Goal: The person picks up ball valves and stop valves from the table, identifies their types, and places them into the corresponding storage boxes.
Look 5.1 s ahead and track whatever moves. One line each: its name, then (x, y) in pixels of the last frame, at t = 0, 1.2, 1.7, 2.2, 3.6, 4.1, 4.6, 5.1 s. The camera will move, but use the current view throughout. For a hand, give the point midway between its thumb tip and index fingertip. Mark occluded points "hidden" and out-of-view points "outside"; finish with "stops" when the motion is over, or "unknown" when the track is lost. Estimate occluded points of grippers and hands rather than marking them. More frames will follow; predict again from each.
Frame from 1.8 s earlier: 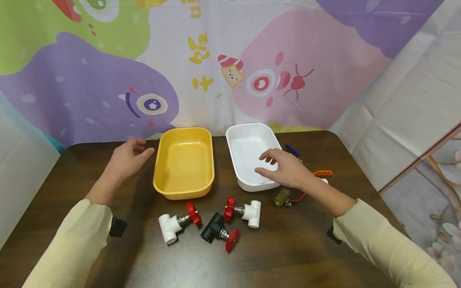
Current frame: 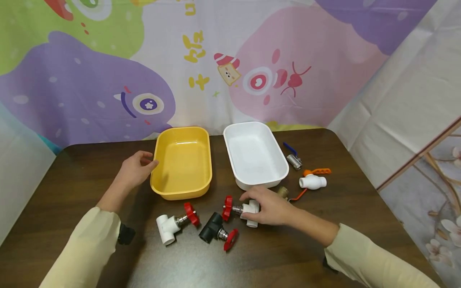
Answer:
white stop valve with red handwheel: (243, 211) (242, 211) (243, 209) (241, 200) (218, 179) (211, 175) (206, 172) (203, 172)
right hand: (239, 205) (236, 209) (238, 208) (236, 200) (214, 180) (208, 176) (204, 174) (201, 174)

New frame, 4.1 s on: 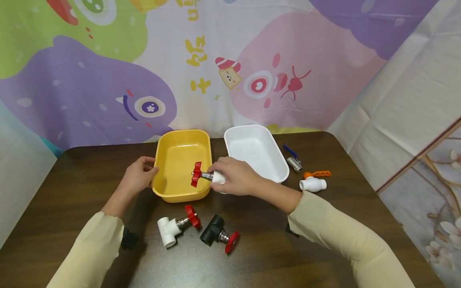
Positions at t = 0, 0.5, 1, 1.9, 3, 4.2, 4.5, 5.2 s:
white stop valve with red handwheel: (212, 177) (208, 174) (204, 174) (195, 171) (188, 172) (185, 178) stops
right hand: (209, 178) (205, 176) (202, 176) (193, 173) (187, 174) (185, 179) stops

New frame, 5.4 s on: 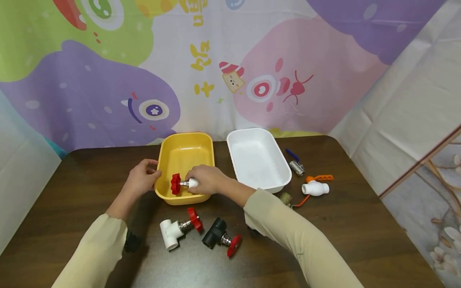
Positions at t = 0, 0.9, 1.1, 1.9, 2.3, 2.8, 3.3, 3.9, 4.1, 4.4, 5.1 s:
left hand: (161, 167) (161, 167) (161, 167) (161, 166) (162, 167) (162, 167) (159, 166) (153, 172) (159, 178) (175, 191) (191, 217)
right hand: (188, 184) (188, 186) (188, 187) (189, 187) (189, 187) (191, 178) (201, 168) (209, 161) stops

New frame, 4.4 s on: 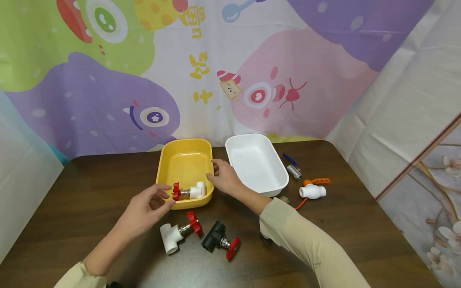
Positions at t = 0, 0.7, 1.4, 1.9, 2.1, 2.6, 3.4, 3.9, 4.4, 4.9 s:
white stop valve with red handwheel: (179, 231) (179, 231) (180, 231) (180, 231) (180, 231) (179, 228) (171, 202) (172, 189) (174, 179) (177, 173)
left hand: (175, 194) (191, 220) (186, 229) (183, 229) (183, 230) (181, 227) (174, 203) (175, 190) (177, 180) (180, 176)

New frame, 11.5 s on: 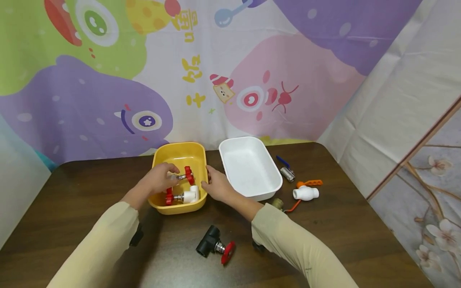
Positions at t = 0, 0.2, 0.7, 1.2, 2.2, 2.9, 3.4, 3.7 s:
left hand: (180, 177) (180, 177) (182, 179) (185, 183) (200, 203) (209, 217) (215, 229) (217, 235)

